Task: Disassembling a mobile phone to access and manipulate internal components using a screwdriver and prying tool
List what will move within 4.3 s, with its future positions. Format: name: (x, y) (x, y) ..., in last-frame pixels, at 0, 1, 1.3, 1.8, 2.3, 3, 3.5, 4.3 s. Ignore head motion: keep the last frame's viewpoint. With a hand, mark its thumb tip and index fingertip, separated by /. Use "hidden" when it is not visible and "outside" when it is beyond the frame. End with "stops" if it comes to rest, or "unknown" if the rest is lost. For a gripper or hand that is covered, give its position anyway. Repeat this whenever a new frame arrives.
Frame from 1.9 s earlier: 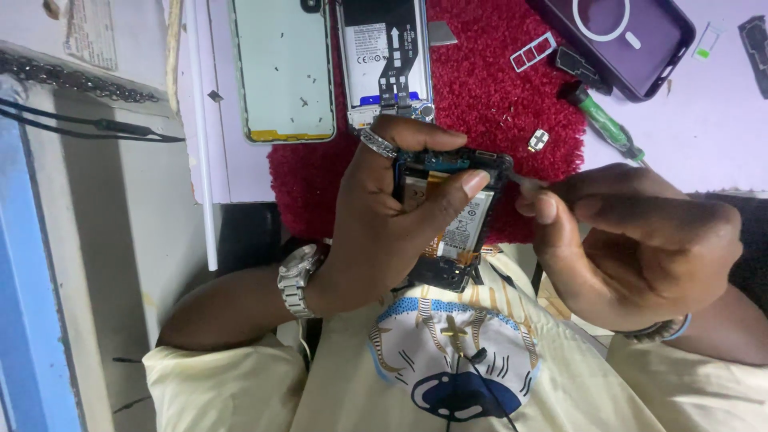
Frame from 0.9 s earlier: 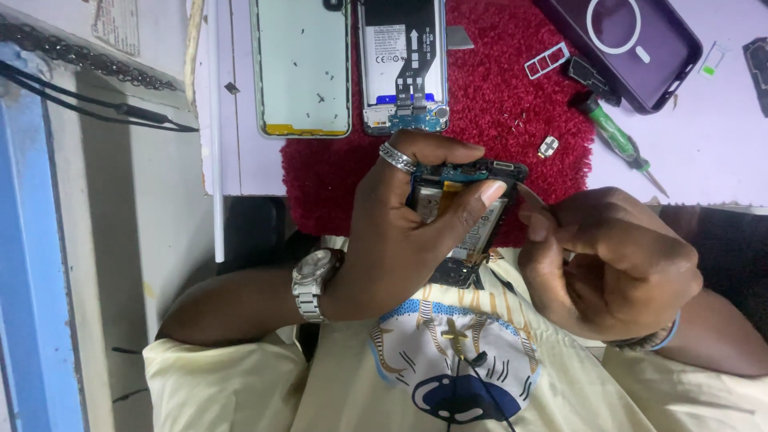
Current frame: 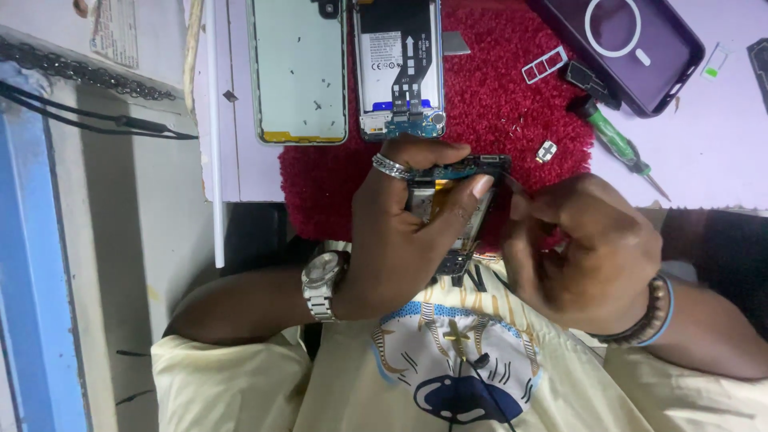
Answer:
right hand: (517, 214)/(530, 209) (538, 179)/(571, 174) (541, 179)/(581, 171) (544, 180)/(587, 166) (545, 178)/(588, 169) (548, 168)/(582, 155) (544, 197)/(567, 219) (521, 203)/(533, 223)

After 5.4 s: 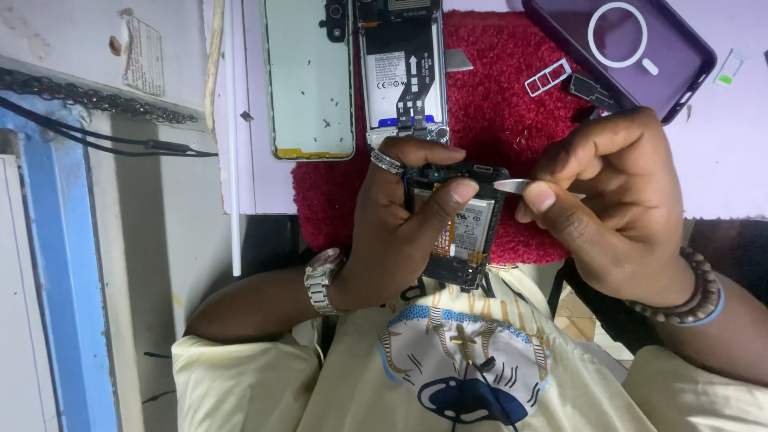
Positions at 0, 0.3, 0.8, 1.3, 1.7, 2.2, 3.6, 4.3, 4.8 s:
opened black phone with exposed battery: (458, 224) (458, 226) (457, 225) (462, 219) (468, 229) (456, 220) (465, 233) (464, 252) (453, 210)
thin metal prying blade: (517, 186) (515, 184) (510, 189) (509, 194) (504, 208) (502, 186) outside stops
left hand: (463, 188)/(452, 156) (461, 186)/(454, 155) (460, 183)/(450, 154) (464, 198)/(456, 167) (466, 208)/(463, 181) (452, 185)/(472, 156) (482, 173)/(490, 169) (487, 203)/(492, 189) (477, 227)/(491, 213)
right hand: (536, 187)/(572, 164) (531, 182)/(560, 164) (525, 196)/(545, 180) (494, 209)/(522, 186) (489, 224)/(511, 203) (496, 207)/(522, 193) (607, 185)/(566, 174) (524, 175)/(525, 166) (501, 255)/(530, 220)

